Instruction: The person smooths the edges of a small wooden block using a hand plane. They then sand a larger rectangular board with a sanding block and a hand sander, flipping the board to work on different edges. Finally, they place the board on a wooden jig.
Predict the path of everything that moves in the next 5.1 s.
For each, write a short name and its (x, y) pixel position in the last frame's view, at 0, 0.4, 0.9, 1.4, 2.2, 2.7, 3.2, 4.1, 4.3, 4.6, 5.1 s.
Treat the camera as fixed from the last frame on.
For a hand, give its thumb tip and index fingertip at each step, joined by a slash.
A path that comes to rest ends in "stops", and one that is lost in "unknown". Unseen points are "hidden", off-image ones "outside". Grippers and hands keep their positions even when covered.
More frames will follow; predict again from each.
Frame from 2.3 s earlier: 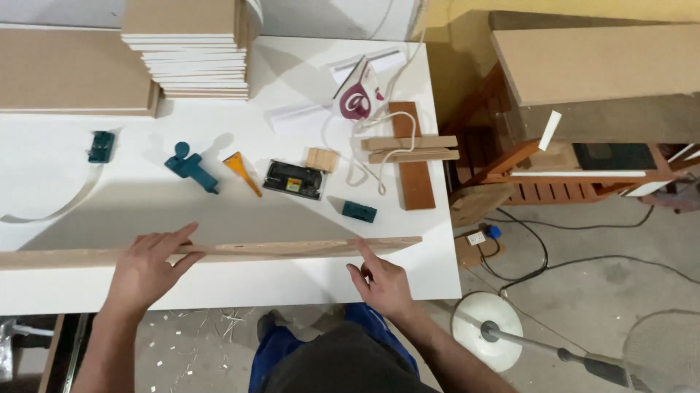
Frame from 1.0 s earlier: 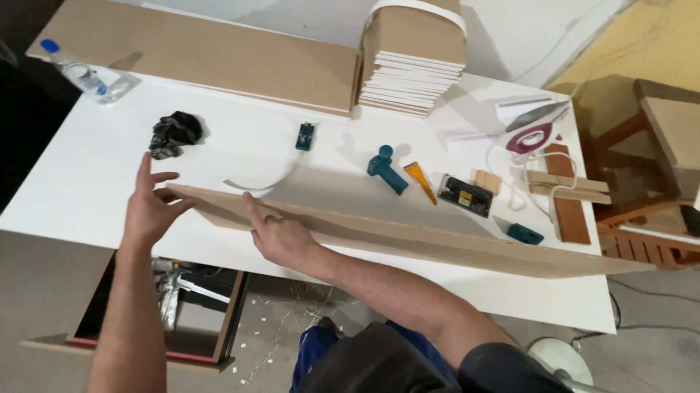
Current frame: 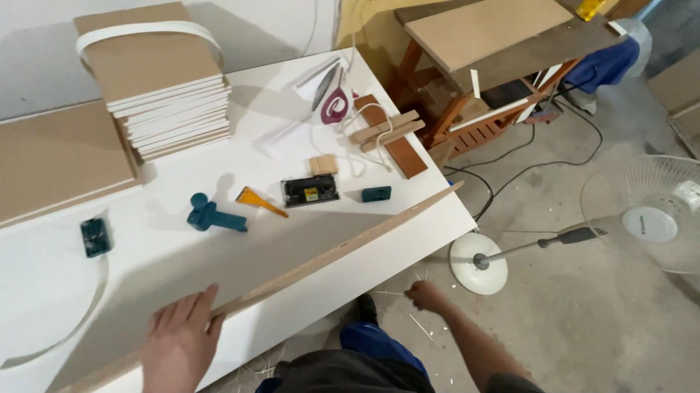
long wooden board: (262, 293) (318, 254) (330, 252) (308, 261) (254, 274) (255, 274) (268, 266) (319, 255) (323, 253) (328, 249) (340, 244)
cross-shaped wooden jig: (389, 134) (388, 135) (412, 160) (433, 200) (417, 213) (413, 209) (411, 215) (417, 210) stops
thin wooden wedge: (392, 132) (392, 132) (392, 132) (392, 132) (392, 132) (392, 132) (398, 223) (405, 268) (414, 266) (415, 265) (421, 226)
small teal edge trimmer: (375, 194) (375, 194) (375, 194) (375, 194) (375, 194) (339, 179) (338, 167) stops
white iron power cord: (363, 140) (363, 140) (363, 140) (363, 140) (363, 140) (351, 166) (353, 151) stops
left hand: (219, 316)/(213, 289) (338, 251)/(332, 249) (352, 244)/(343, 245) (339, 244)/(331, 247) (280, 259)/(269, 260) (277, 260)/(269, 263) (288, 254)/(281, 256) (366, 224)/(359, 217) (372, 221)/(366, 213) (381, 216)/(372, 208) (392, 215)/(386, 209)
right hand: (406, 293)/(411, 300) (418, 175)/(424, 167) (427, 196)/(432, 179) (444, 243)/(452, 224) (399, 242)/(397, 229) (347, 200)/(348, 215) (427, 218)/(420, 209) (428, 257)/(426, 256) (435, 256)/(434, 253) (436, 255)/(433, 252) (445, 224)/(443, 221)

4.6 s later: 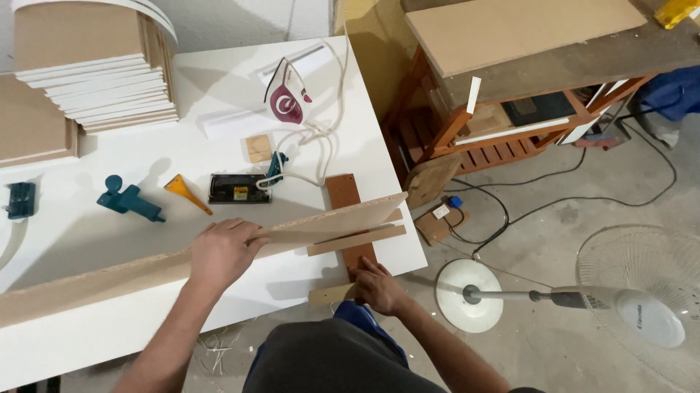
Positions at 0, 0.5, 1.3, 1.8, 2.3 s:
long wooden board: (175, 267) (194, 263) (190, 260) (193, 257) (180, 262)
thin wooden wedge: (335, 294) (353, 251) (349, 231) stops
left hand: (264, 239)/(257, 228) (281, 240)/(276, 231) (281, 232)/(276, 223) (275, 233)/(273, 218) (272, 237)/(265, 224)
right hand: (356, 289)/(357, 284) (377, 256)/(376, 252) (367, 228)/(365, 226) (364, 254)/(363, 237) (352, 279)/(350, 275)

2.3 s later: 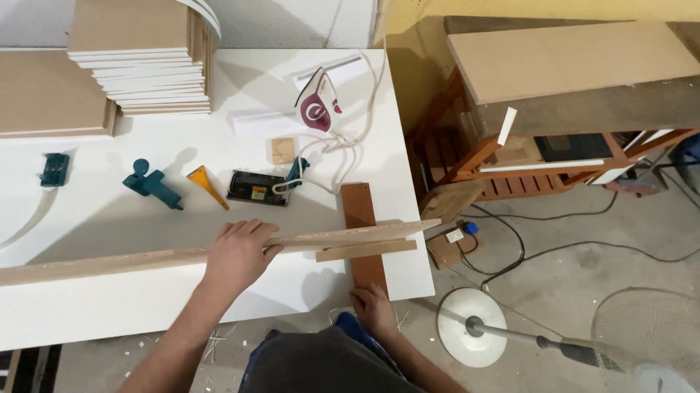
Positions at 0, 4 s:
long wooden board: (186, 258) outside
cross-shaped wooden jig: (364, 243) (72, 209)
white edge banding strip: (205, 13) outside
right hand: (353, 297)/(351, 292) outside

